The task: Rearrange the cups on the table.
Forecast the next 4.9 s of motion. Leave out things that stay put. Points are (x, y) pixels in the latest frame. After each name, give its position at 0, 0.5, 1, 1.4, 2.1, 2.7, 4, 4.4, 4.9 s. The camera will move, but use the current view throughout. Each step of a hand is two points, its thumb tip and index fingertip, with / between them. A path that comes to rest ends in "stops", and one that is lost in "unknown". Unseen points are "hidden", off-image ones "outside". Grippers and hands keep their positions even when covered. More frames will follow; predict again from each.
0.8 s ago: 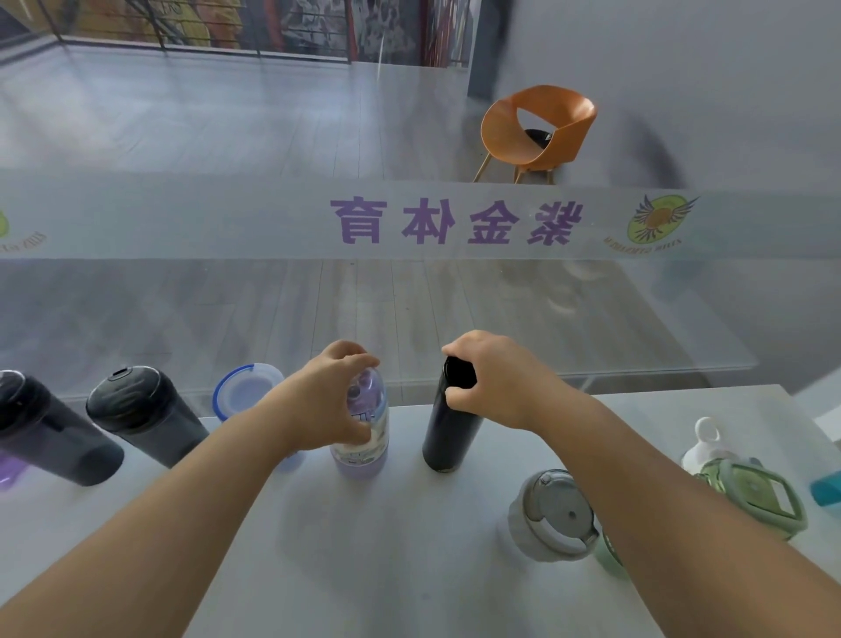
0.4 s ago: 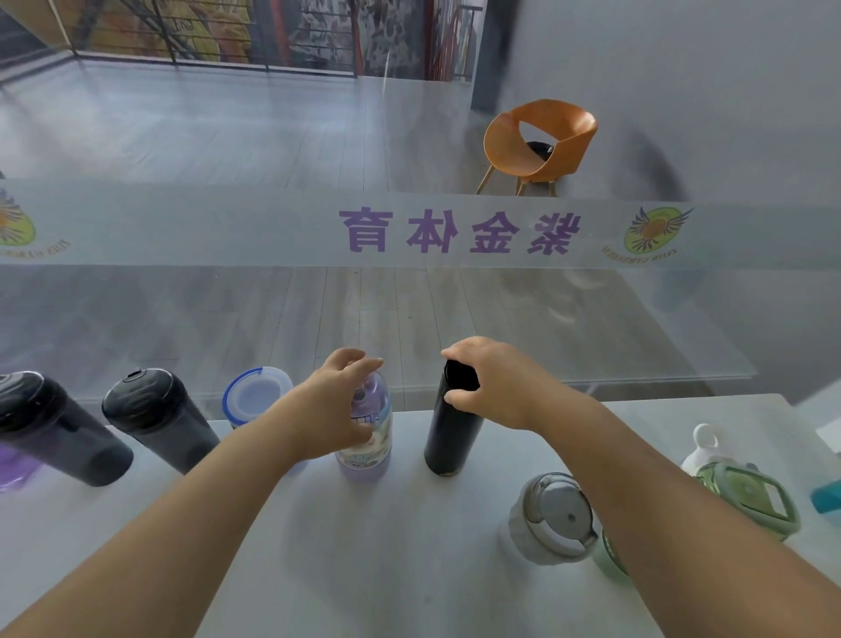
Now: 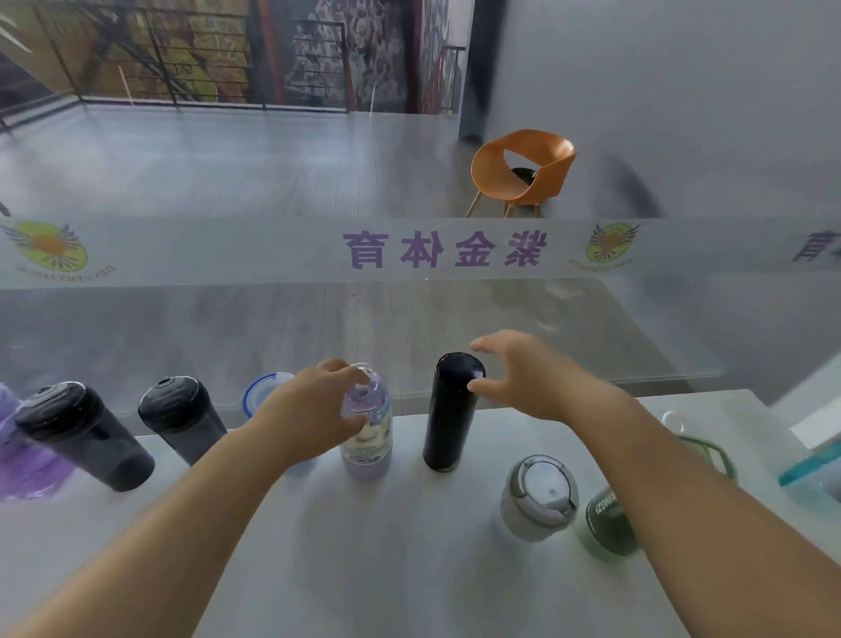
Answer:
cream and clear cup with grey lid: (537, 499) (537, 499) (537, 502) (534, 496) (526, 435) (528, 421) stops
green translucent water bottle: (618, 517) (618, 517) (646, 505) (634, 497) (606, 428) (602, 404) (615, 395) stops
white bottle with loop handle: (674, 424) (674, 424) (674, 424) (674, 424) (674, 424) (674, 424) (674, 424) (674, 424) (699, 466)
left hand: (367, 409)/(371, 376) (422, 496)/(428, 462) (569, 521)/(565, 461) (582, 534)/(568, 457) (557, 442)/(541, 394) (551, 424)/(537, 380) (688, 509)/(662, 474) (749, 487)/(718, 424) (735, 501)/(696, 423)
right hand: (469, 377)/(468, 339) (586, 489)/(584, 442) (695, 494)/(685, 426) (696, 501)/(655, 424) (644, 403)/(620, 352) (626, 378)/(604, 325) (832, 530)/(809, 484) outside outside/(816, 444)

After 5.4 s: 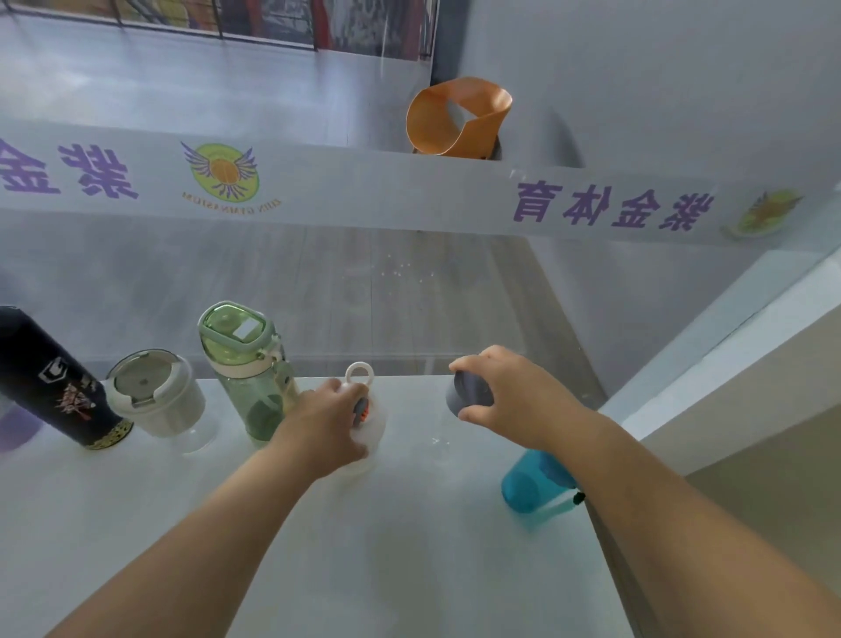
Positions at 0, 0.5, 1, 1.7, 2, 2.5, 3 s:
white bottle with loop handle: (364, 421) (379, 398) (382, 395) (372, 382) stops
clear bottle with grey cap: (457, 414) (459, 392) stops
teal water bottle: (539, 481) (539, 481) (539, 481) (554, 476) (549, 475) (537, 422) (537, 410)
left hand: (366, 444)/(359, 408) (384, 412)/(374, 387) (392, 423)/(388, 361) (422, 452)/(412, 418) (432, 455)/(422, 420) (435, 433)/(425, 403) (433, 433)/(422, 403)
right hand: (456, 408)/(446, 363) (459, 378)/(448, 339) (456, 379)/(451, 327) (548, 483)/(543, 407) (549, 476)/(541, 413) (538, 414)/(534, 365) (536, 401)/(540, 352)

